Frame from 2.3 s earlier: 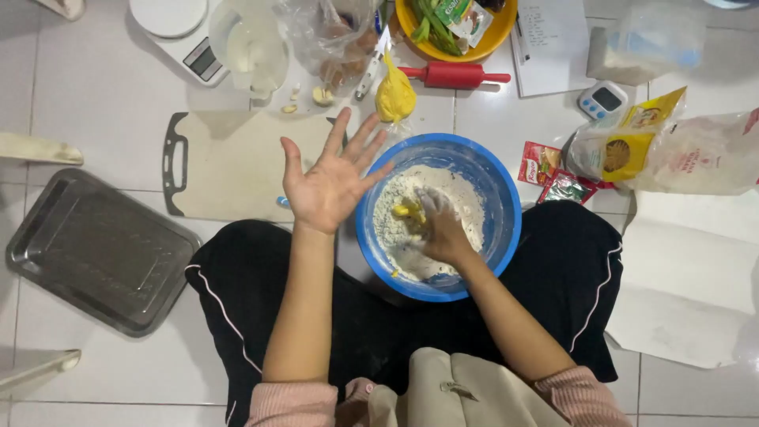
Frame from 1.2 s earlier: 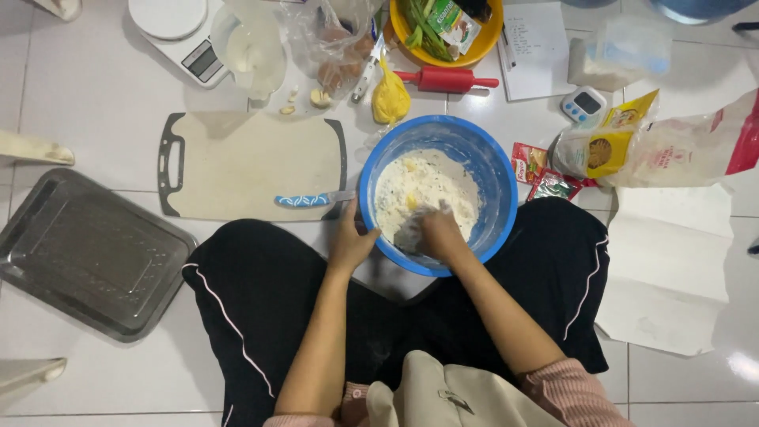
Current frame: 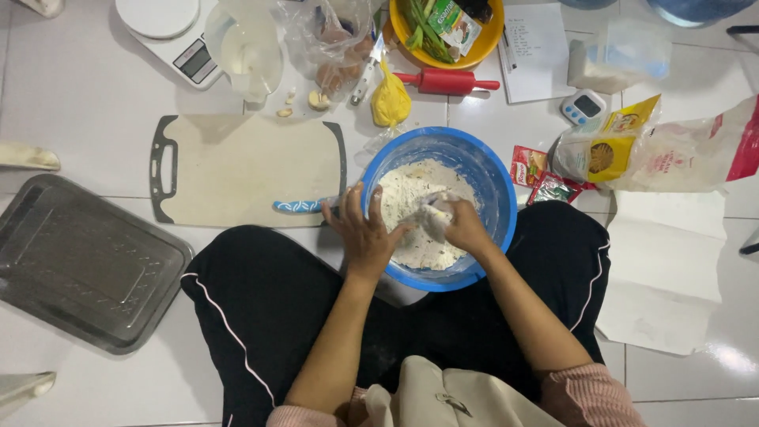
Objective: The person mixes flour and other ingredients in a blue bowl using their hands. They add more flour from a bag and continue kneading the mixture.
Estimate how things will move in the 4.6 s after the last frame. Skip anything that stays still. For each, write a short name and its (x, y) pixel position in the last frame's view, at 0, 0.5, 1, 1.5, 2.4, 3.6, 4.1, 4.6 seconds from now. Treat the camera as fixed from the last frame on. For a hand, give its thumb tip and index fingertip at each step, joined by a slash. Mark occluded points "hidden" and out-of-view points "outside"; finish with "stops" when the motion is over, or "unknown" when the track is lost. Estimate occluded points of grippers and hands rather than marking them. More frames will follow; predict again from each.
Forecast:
left hand: (409, 226)/(380, 189) (374, 219)/(355, 182) (345, 195)/(341, 193) (367, 207)/(360, 195) (371, 212)/(359, 194) (394, 208)/(388, 207) (385, 220)/(386, 212) (377, 247)/(356, 221)
right hand: (425, 217)/(420, 212) (433, 215)/(441, 196) (431, 224)/(433, 205) (430, 230)/(433, 209) (413, 245)/(405, 232) (419, 239)/(408, 220) (408, 237)/(404, 204) (441, 225)/(430, 199)

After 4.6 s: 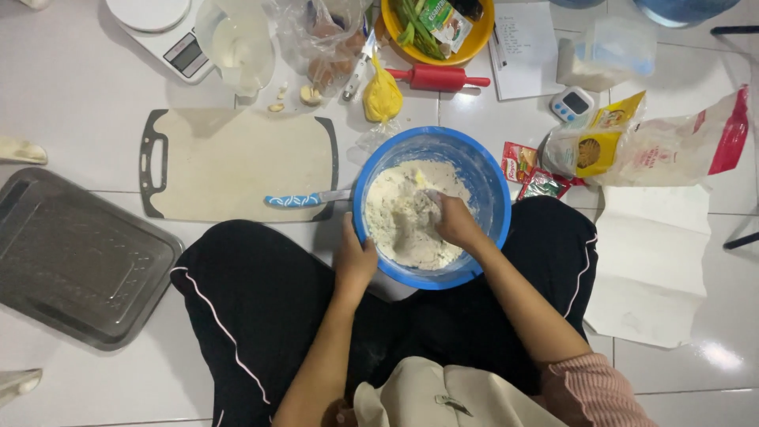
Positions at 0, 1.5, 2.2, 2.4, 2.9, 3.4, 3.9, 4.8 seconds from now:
left hand: (369, 241)/(348, 215) (369, 211)/(357, 185) stops
right hand: (434, 220)/(422, 195) (437, 205)/(446, 184) (432, 210)/(434, 183) (389, 213)/(385, 198) (437, 221)/(429, 197) (441, 230)/(445, 202) (440, 226)/(432, 204) (407, 228)/(404, 204)

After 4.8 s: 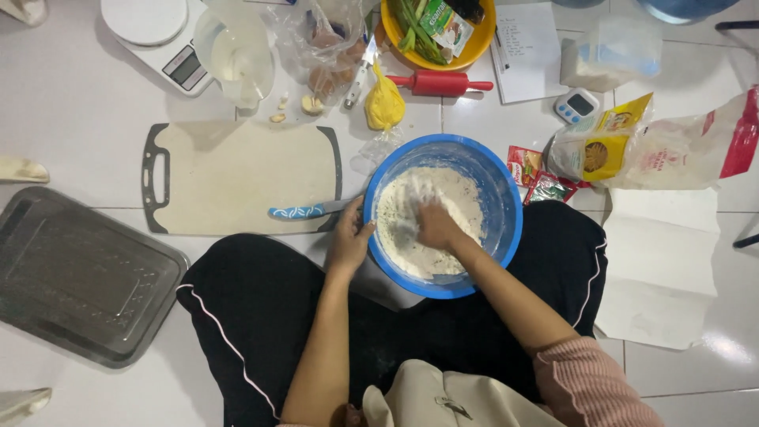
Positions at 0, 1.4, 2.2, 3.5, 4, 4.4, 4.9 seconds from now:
blue plastic mixing bowl: (444, 216) (442, 215) (441, 217) (459, 224) stops
left hand: (374, 223)/(362, 197) (376, 220)/(363, 195) (371, 223)/(359, 195) (431, 204)/(421, 165) (457, 228)/(442, 169) (464, 212)/(458, 177) (505, 203)/(511, 182)
right hand: (413, 236)/(409, 211) (432, 260)/(423, 244) (390, 248)/(385, 228) (451, 244)/(443, 230) (461, 204)/(467, 187) (465, 224)/(463, 218) (563, 183)/(559, 195)

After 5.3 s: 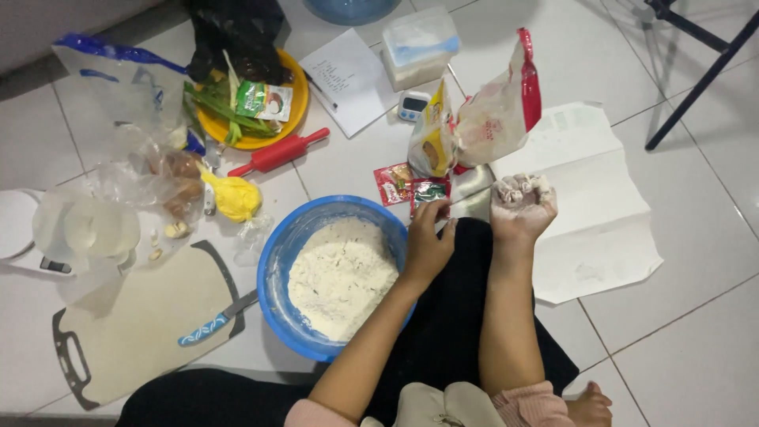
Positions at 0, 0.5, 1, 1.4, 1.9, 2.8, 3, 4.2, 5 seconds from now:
red and clear flour bag: (498, 113) (501, 102) (457, 84) (178, 275) (156, 311) (237, 276) (225, 280) (392, 104) (471, 114)
left hand: (453, 221)/(451, 202) (490, 136)/(462, 133) (419, 138)/(414, 131) (152, 288)/(150, 274) (172, 335)/(174, 324) (252, 299)/(253, 298) (248, 303)/(240, 310) (384, 155)/(377, 140) (481, 160)/(479, 155)
right hand: (542, 181)/(535, 188) (568, 185)/(556, 184) (583, 196)/(572, 200) (386, 219)/(382, 229) (367, 239)/(361, 250) (361, 243)/(357, 250) (364, 242)/(359, 248) (450, 187)/(446, 195) (560, 195)/(555, 203)

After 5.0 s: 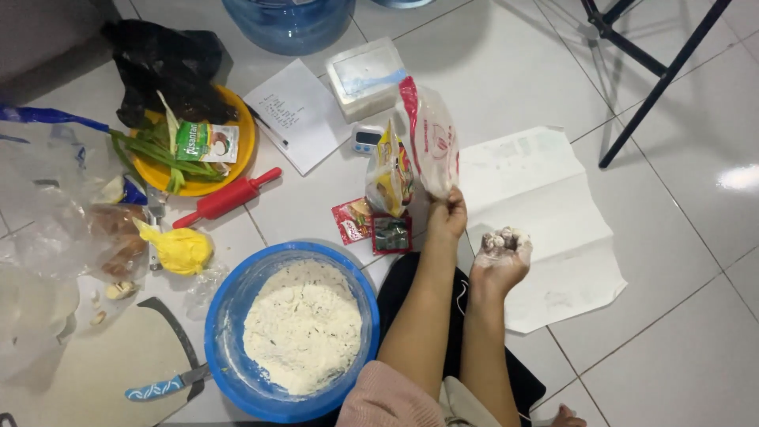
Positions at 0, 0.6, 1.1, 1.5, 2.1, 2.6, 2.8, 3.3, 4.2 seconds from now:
red and clear flour bag: (429, 142) (435, 158) stops
blue and clear flour bag: (62, 166) (62, 166) (62, 166) (31, 139) (52, 317) (161, 356) (166, 345) (151, 353) (171, 358)
left hand: (444, 186)/(441, 182) (307, 216)/(310, 211) (111, 176)/(153, 165) (76, 160)/(75, 149) (24, 340)/(30, 355) (127, 397)/(116, 386) (178, 349)/(157, 340) (125, 377)/(109, 370) (106, 348)/(119, 359)
right hand: (519, 232)/(514, 241) (345, 237)/(344, 254) (287, 249)/(282, 258) (286, 248)/(281, 255) (288, 269)/(284, 274) (303, 287)/(298, 294) (295, 299)/(291, 304) (320, 325)/(315, 308) (315, 281)/(295, 291)

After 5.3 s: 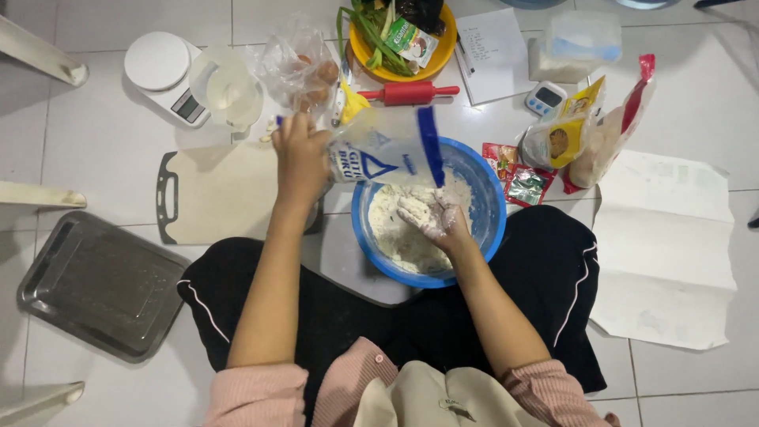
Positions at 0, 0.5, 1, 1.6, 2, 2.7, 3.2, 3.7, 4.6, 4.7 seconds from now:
blue and clear flour bag: (370, 148) (305, 177) (291, 152) (333, 127) (348, 149) (379, 149) (420, 170) (435, 182) (400, 165) (377, 169)
left hand: (324, 146)/(330, 145) (293, 185)/(243, 177) (301, 164)/(299, 159) (301, 161)/(300, 160) (328, 153)/(327, 152) (314, 138)/(303, 129) (392, 156)/(390, 163) (405, 157)/(411, 170) (335, 173)/(314, 152) (319, 170)/(285, 156)
right hand: (438, 187)/(413, 189) (430, 197)/(416, 198) (436, 198)/(423, 198) (426, 190)/(416, 190) (423, 189)/(417, 190) (438, 187)/(417, 186) (451, 188)/(425, 183) (448, 188)/(425, 183) (435, 196)/(419, 192) (433, 196)/(418, 192)

